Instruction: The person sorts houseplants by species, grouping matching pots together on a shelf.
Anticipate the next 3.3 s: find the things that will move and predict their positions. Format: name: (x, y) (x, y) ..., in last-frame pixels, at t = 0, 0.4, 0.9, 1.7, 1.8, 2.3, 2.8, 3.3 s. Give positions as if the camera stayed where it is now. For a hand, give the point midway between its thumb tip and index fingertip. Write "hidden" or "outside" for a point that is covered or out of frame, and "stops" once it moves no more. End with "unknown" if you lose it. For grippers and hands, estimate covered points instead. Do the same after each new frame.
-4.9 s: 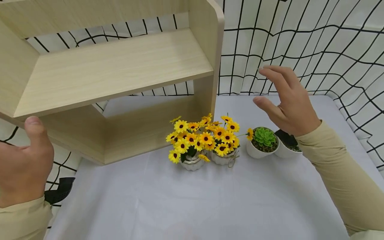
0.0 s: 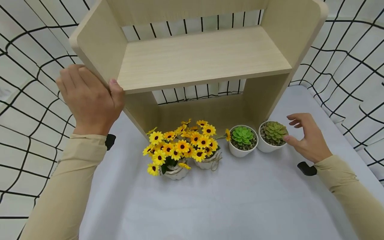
olive-green succulent in white pot: (272, 137) (273, 137) (273, 137) (289, 125) (292, 122) (306, 101) (302, 61) hidden
right hand: (276, 126) (269, 136) (267, 136) (283, 125) (287, 122) (301, 103) (301, 53) unknown

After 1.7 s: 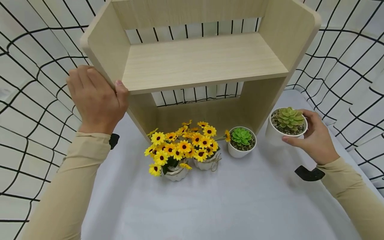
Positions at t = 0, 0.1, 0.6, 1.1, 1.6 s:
olive-green succulent in white pot: (286, 125) (289, 122) (303, 102) (301, 64) hidden
right hand: (280, 125) (284, 123) (298, 104) (299, 58) unknown

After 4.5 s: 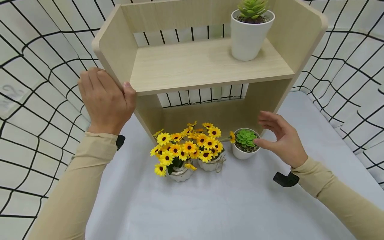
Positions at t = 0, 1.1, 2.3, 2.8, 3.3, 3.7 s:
bright green succulent in white pot: (245, 143) (246, 143) (255, 125) (264, 94) (228, 49) hidden
right hand: (250, 127) (241, 144) (250, 127) (259, 96) (227, 52) unknown

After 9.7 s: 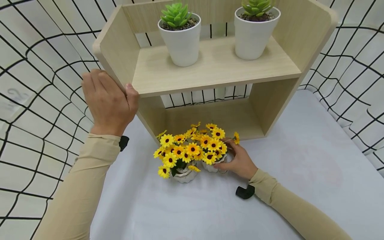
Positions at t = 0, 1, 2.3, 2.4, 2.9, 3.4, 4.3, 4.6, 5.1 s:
yellow flowers in pot with twine bow: (213, 148) (225, 136) (229, 109) stops
right hand: (210, 152) (220, 140) (225, 112) (225, 112) (226, 111) (229, 120) (212, 144) (197, 157) (185, 167)

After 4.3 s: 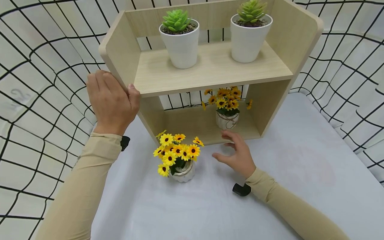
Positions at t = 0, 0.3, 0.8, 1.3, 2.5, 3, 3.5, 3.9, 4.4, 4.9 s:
yellow flowers in ribbed white pot: (179, 157) (179, 157) (179, 157) (179, 157) (183, 156) (188, 144) (191, 128) (191, 120) (192, 115) hidden
right hand: (210, 143) (196, 156) (184, 166) (178, 162) (180, 161) (187, 150) (189, 135) (190, 125) (192, 119) unknown

